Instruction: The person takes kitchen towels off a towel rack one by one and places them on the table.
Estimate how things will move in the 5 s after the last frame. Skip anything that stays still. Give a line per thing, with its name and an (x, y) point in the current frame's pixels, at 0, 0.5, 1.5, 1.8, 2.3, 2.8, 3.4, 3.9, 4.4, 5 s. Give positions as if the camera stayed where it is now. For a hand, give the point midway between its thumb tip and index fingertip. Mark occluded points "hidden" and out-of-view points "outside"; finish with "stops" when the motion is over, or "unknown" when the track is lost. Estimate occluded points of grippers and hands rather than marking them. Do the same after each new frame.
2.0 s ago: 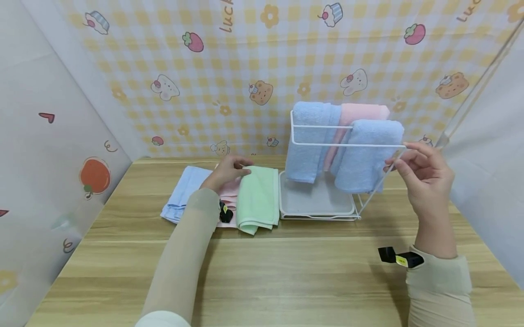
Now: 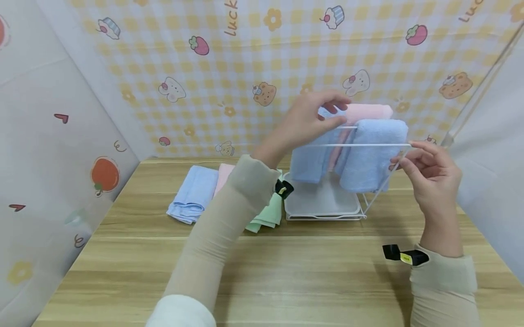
light blue towel: (372, 155) (372, 155) (372, 156) (369, 158) (364, 156) (362, 156) (363, 148) (362, 139) (351, 135) (337, 128)
left hand: (349, 109) (369, 117) (367, 132) (362, 130) (356, 128) (356, 126) (358, 118) (353, 109) (336, 109) (316, 104)

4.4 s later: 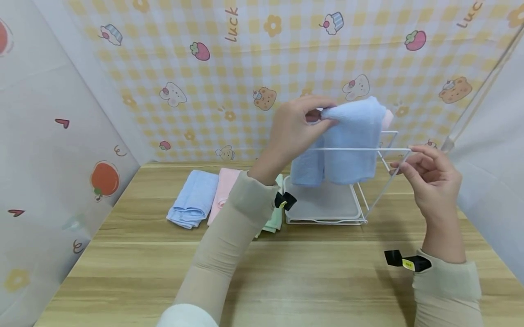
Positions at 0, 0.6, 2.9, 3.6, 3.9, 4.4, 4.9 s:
light blue towel: (351, 139) (336, 132) (235, 134) (200, 176) (189, 196) (167, 235) (171, 245)
left hand: (336, 113) (316, 108) (198, 105) (167, 151) (154, 172) (137, 206) (155, 213)

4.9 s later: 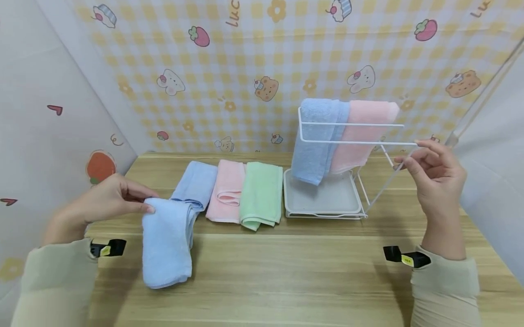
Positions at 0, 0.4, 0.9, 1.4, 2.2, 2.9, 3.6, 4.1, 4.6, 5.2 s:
left hand: (151, 206) (164, 199) (172, 203) (173, 202) (194, 176) (245, 139) (293, 108) (307, 104) (310, 104) (311, 100)

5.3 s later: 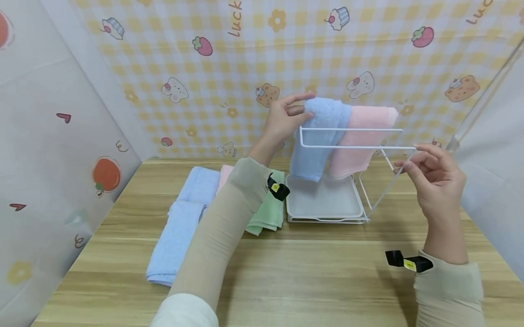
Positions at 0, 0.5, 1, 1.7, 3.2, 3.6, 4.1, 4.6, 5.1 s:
light blue towel: (318, 139) (317, 140) (319, 133) (324, 116) (294, 84) (280, 78) (256, 81) (244, 117) (225, 146)
left hand: (313, 104) (312, 103) (313, 100) (307, 78) (255, 60) (236, 61) (212, 62) (210, 80) (197, 105)

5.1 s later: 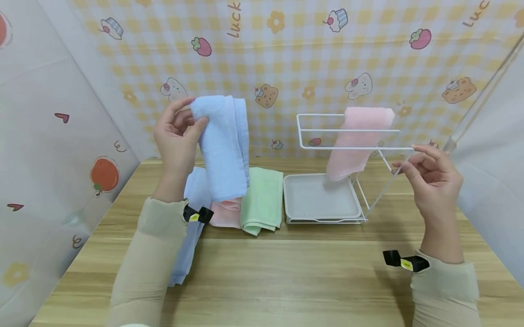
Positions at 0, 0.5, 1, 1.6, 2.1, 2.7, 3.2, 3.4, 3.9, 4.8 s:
light blue towel: (224, 147) (220, 176) (208, 198) (214, 236) (216, 244) (215, 246) (213, 248) (218, 250) stops
left hand: (196, 106) (191, 135) (185, 159) (199, 189) (208, 201) (207, 204) (206, 206) (205, 193) (237, 138) (341, 103)

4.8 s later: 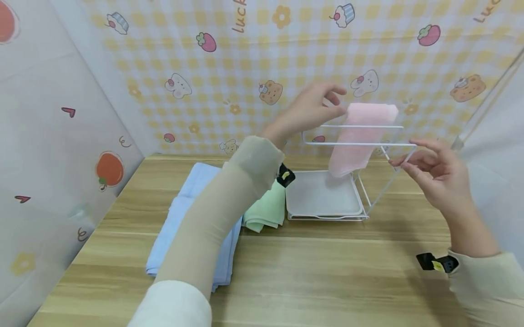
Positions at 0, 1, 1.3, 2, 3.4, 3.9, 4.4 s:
pink towel: (363, 138) (366, 144) (364, 141) (360, 138) (370, 133) (371, 127) (359, 119)
left hand: (346, 100) (358, 114) (360, 114) (354, 109) (365, 96) (364, 93) (343, 87)

